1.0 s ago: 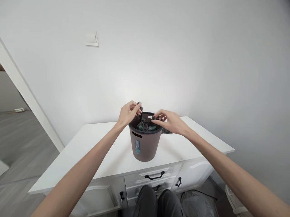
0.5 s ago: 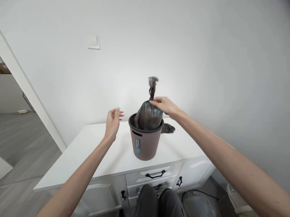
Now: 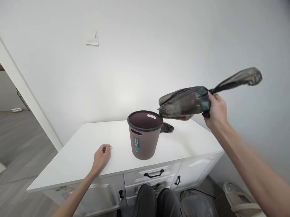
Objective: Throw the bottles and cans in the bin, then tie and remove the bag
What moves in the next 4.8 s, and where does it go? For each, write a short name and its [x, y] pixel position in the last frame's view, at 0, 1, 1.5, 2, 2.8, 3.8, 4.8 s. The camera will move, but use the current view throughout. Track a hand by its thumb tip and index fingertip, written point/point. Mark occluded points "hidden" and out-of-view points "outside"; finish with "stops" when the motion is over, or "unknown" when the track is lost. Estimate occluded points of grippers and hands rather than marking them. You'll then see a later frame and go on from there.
filled black trash bag: [185, 103] [187, 134] stops
empty black bin liner: [167, 128] [167, 128] [167, 128] [165, 134] [171, 149] [163, 154] [185, 174]
left hand: [110, 144]/[111, 148] [114, 146]/[114, 150] [113, 146]/[114, 149] [113, 146]/[113, 149] [153, 148]/[147, 140] unknown
right hand: [207, 89]/[205, 97] [166, 141]/[164, 134] unknown

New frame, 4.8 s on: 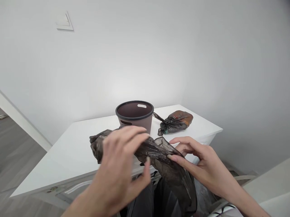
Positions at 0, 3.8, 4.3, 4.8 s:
empty black bin liner: [154, 157] [134, 119] stops
left hand: [139, 149]/[143, 134] [124, 101]/[125, 103] [123, 98]/[126, 103] [120, 93]/[127, 95]
right hand: [172, 156]/[169, 144] [126, 117]/[127, 118] [133, 101]/[131, 103] unknown

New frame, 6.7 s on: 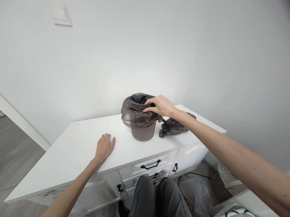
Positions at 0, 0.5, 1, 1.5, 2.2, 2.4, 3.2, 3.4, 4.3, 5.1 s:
mauve plastic waste bin: [142, 127] [154, 115] [159, 114] stops
filled black trash bag: [177, 126] [177, 126] [177, 126] [177, 126] [177, 126] [177, 126] [177, 126] [177, 126] [177, 126] [181, 122]
empty black bin liner: [139, 111] [153, 101] [160, 101] stops
right hand: [143, 110]/[144, 108] [154, 103]/[154, 100] [152, 114]/[150, 110] [150, 138]/[149, 138] [150, 137]/[150, 138] [151, 138]/[150, 138] [151, 138]/[150, 138] [151, 138]/[150, 138] [151, 138]/[150, 138] [169, 127]/[168, 122]

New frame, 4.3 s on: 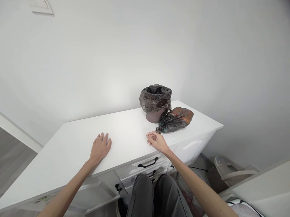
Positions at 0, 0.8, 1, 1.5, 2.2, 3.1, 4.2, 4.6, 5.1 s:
filled black trash bag: [177, 119] [178, 119] [178, 119] [163, 129] [132, 134] [134, 136] stops
left hand: [109, 140]/[107, 135] [109, 140]/[107, 135] [109, 140]/[107, 135] [109, 141]/[108, 135] [109, 142]/[107, 136] [125, 149]/[123, 148] [128, 147]/[124, 147] [128, 146]/[125, 141] [128, 146]/[125, 146]
right hand: [147, 137]/[147, 137] [165, 125]/[165, 119] [165, 126]/[164, 122] [155, 140]/[152, 138] [140, 146]/[139, 139] [151, 136]/[151, 135] [148, 137]/[150, 136] [141, 142]/[140, 137] [148, 139]/[148, 139]

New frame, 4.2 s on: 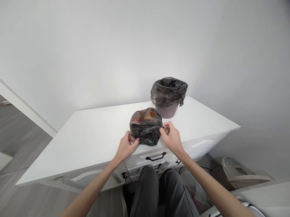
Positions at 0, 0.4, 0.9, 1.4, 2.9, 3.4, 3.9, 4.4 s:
filled black trash bag: [146, 126] [145, 126] [146, 126] [148, 124] [142, 127] [142, 128] [141, 129] [139, 132]
left hand: [139, 138]/[135, 138] [138, 137]/[135, 132] [139, 137]/[135, 137] [137, 137]/[134, 134] [134, 136]/[132, 136] [131, 135]/[134, 138] [123, 131]/[128, 136] [121, 147]/[118, 138]
right hand: [160, 129]/[162, 129] [153, 134]/[152, 129] [160, 131]/[159, 132] [166, 126]/[166, 128] [153, 133]/[150, 127] [154, 131]/[152, 128] [154, 124]/[153, 128] [169, 123]/[168, 120]

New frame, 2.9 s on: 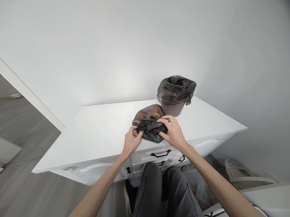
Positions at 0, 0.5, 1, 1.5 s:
left hand: [142, 131]/[139, 131] [138, 129]/[141, 133] [131, 126]/[135, 131] [131, 139]/[128, 131]
right hand: [161, 129]/[158, 123] [162, 127]/[160, 124] [164, 119]/[162, 123] [176, 120]/[174, 117]

